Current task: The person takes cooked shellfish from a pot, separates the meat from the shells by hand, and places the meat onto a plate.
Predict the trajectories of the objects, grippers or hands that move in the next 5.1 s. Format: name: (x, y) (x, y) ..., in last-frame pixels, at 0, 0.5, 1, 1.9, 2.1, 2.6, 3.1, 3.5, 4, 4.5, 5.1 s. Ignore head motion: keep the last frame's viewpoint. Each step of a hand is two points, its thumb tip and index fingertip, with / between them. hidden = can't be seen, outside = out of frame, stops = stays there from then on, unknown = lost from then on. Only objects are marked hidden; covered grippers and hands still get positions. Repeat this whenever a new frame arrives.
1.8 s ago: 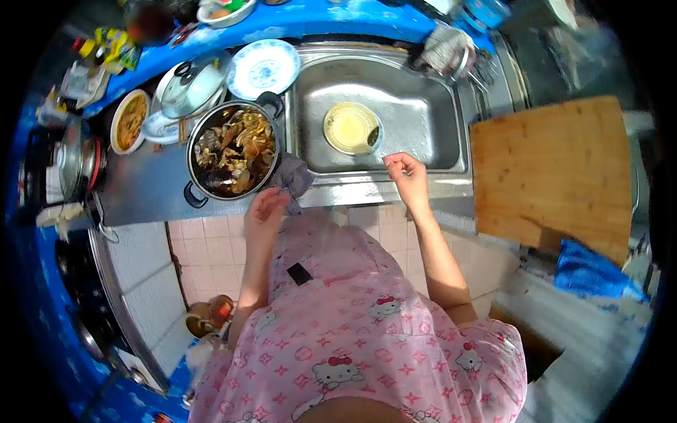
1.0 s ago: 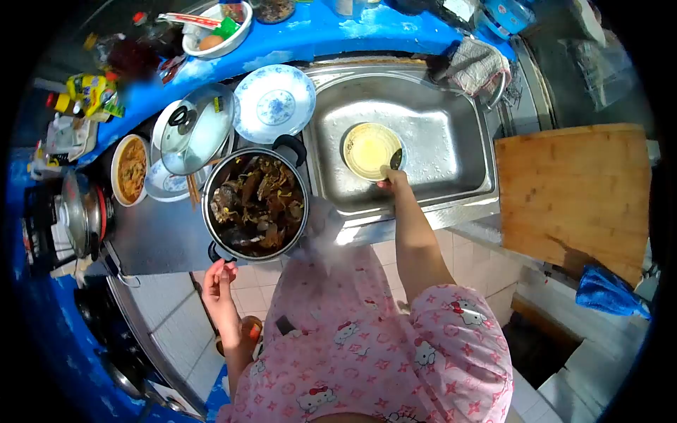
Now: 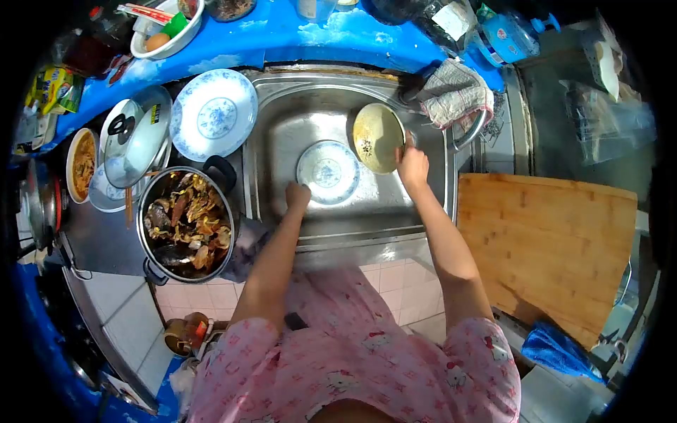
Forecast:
pale yellow bowl: (379, 137) (391, 146) (411, 153) (366, 172) (318, 181) (293, 187) (218, 252) stops
small blue-and-white plate: (328, 172) (324, 154) (343, 138) (387, 165) stops
dark mussel shell: hidden hidden hidden hidden hidden hidden (144, 230) (155, 216) (152, 221) (155, 246) (155, 261)
left hand: (307, 183)/(295, 185) (307, 157)/(302, 156) (338, 149)/(338, 145) (320, 185)/(323, 191) (300, 216)/(304, 227) (201, 264)/(205, 255) (144, 240)/(133, 227) (159, 220)/(145, 212) (160, 236)/(145, 225) (150, 251)/(148, 247) (155, 261)/(150, 252)
right hand: (398, 151)/(409, 133) (412, 165)/(416, 140) (428, 172)/(431, 148) (389, 187)/(390, 181) (347, 190)/(348, 177) (320, 189)/(326, 180) (227, 232)/(220, 221) (200, 249)/(195, 237) (196, 250)/(191, 239) (163, 253)/(161, 247) (175, 282)/(168, 278)

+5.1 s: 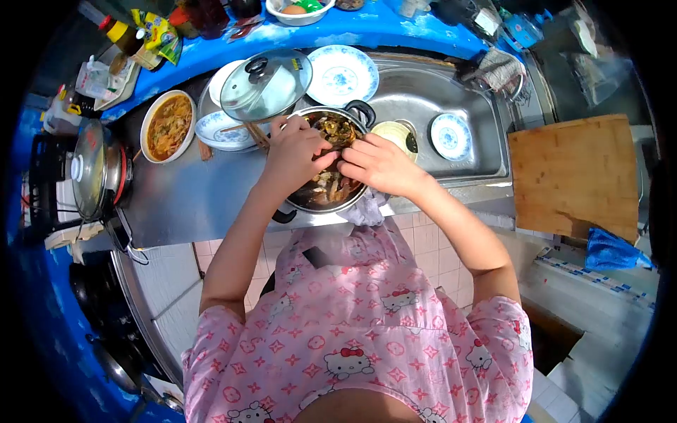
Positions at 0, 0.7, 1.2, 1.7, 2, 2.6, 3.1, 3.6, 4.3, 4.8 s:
dark mussel shell: (335, 154) (332, 134) (340, 137) (356, 139) (358, 139) (366, 136) (367, 149) (369, 119) (349, 117) (344, 126)
yellow-orange mussel meat: hidden (330, 132) (336, 134) (339, 134) (339, 133) (346, 129) (350, 140) (359, 129) (349, 136) (340, 142)
left hand: (332, 156)/(326, 149) (321, 140)/(318, 133) (329, 140)/(326, 135) (327, 127)/(321, 125) (327, 124)/(323, 122) (334, 119)/(343, 122) (342, 135)/(349, 134) (340, 130)/(335, 132) (338, 141)/(335, 136) (329, 144)/(327, 140)
right hand: (357, 173)/(350, 168) (343, 148)/(351, 132) (350, 137)/(355, 137) (371, 129)/(373, 131) (371, 128)/(369, 134) (379, 122)/(370, 128) (382, 138)/(373, 143) (381, 140)/(384, 130) (358, 138)/(360, 131) (356, 143)/(353, 135)

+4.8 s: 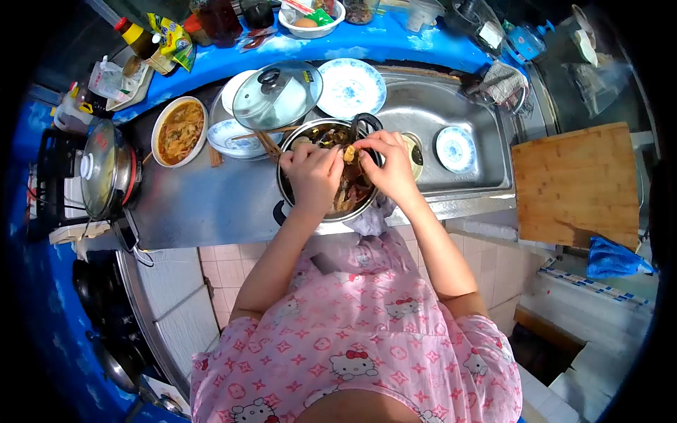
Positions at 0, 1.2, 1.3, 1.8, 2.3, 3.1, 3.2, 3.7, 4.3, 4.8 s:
dark mussel shell: (353, 137) (337, 146) (334, 149) (325, 157) (340, 155) (354, 156) (354, 155) (339, 167) (350, 168) (359, 169)
yellow-orange mussel meat: (349, 153) (333, 152) (330, 154) (321, 165) (336, 162) (350, 158) (349, 157) (336, 159) (345, 161) (353, 162)
left hand: (338, 155)/(337, 151) (319, 158)/(315, 159) (317, 163)/(313, 164) (309, 172)/(304, 176) (321, 170)/(315, 172) (337, 159)/(334, 162) (338, 156)/(333, 160) (326, 144)/(325, 141) (336, 150)/(336, 150) (343, 150)/(344, 151)
right hand: (364, 155)/(361, 147) (389, 140)/(390, 129) (388, 137)/(390, 130) (398, 146)/(400, 138) (393, 158)/(391, 145) (345, 163)/(353, 148) (345, 161)/(348, 143) (352, 170)/(346, 157) (351, 160)/(355, 158) (362, 158)/(361, 151)

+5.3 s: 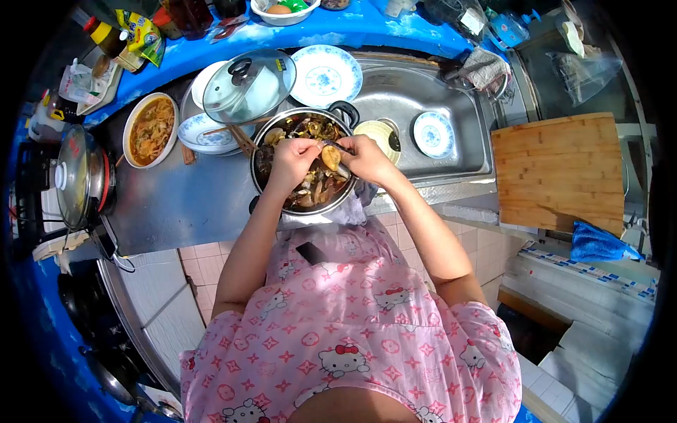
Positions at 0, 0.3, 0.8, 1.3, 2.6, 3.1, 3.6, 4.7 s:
dark mussel shell: (337, 164) (341, 160) (341, 160) (338, 159) (338, 158) (337, 158) (400, 126) hidden
yellow-orange mussel meat: (330, 158) (334, 153) (334, 153) (328, 152) (328, 143) (328, 135) (309, 136) (326, 157)
left hand: (322, 145)/(325, 149) (323, 145)/(325, 145) (322, 143)/(324, 142) (317, 145)/(322, 143) (334, 157)/(328, 135) (327, 149)/(324, 127) (313, 142)/(313, 134) (318, 161)/(326, 148)
right hand: (339, 154)/(335, 150) (341, 150)/(338, 148) (342, 148)/(339, 147) (335, 148)/(334, 151) (336, 139)/(339, 145) (343, 144)/(352, 151) (411, 119)/(408, 129) (352, 170)/(355, 165)

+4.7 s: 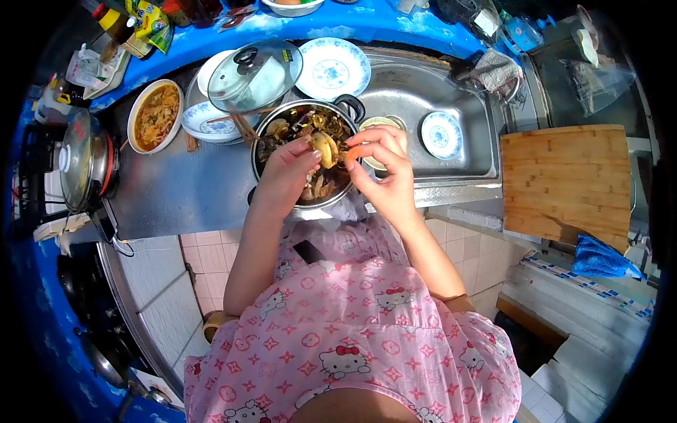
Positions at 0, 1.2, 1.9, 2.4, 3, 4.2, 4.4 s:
yellow-orange mussel meat: (325, 150) (328, 153) (325, 146) (322, 152) (325, 170) (321, 168) (323, 174)
left hand: (316, 153)/(326, 141) (320, 160)/(325, 143) (324, 161)/(320, 136) (327, 167)/(329, 135) (321, 184)/(328, 167) (329, 175)/(324, 162) (322, 180)/(322, 168)
right hand: (351, 165)/(354, 159) (355, 161)/(353, 143) (345, 165)/(350, 154) (345, 169)/(345, 159) (351, 179)/(343, 171) (342, 179)/(345, 165) (347, 181)/(347, 171)

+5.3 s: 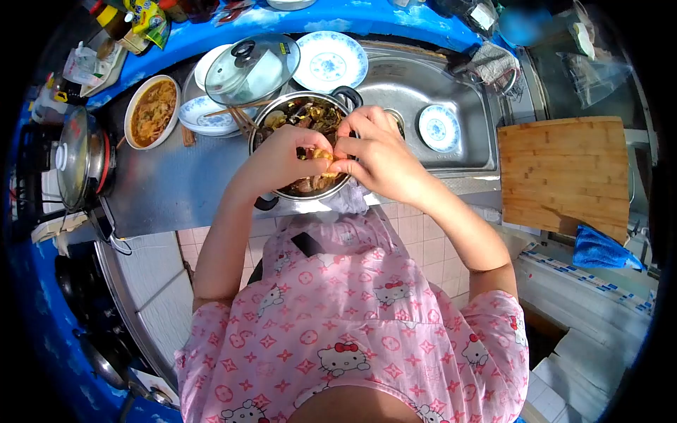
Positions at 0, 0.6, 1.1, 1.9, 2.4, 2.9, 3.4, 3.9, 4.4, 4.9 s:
yellow-orange mussel meat: (325, 160) (329, 146) (338, 157) (339, 165) (331, 154) (337, 150) (367, 140) (409, 118) (439, 100) (445, 92)
left hand: (325, 169)/(326, 158) (336, 156)/(334, 147) (332, 160)/(337, 153) (339, 171)/(340, 166) (338, 160)/(336, 154) (336, 155)/(336, 146) (359, 151)/(361, 138) (407, 124)/(408, 118) (434, 101)/(434, 100) (444, 92)/(442, 88)
right hand: (338, 170)/(342, 152) (346, 163)/(348, 149) (356, 156)/(359, 157) (365, 171)/(364, 159) (351, 166)/(357, 157) (353, 154)/(355, 154) (386, 155)/(392, 156) (425, 127)/(429, 120) (449, 108)/(448, 108) (454, 99)/(459, 93)

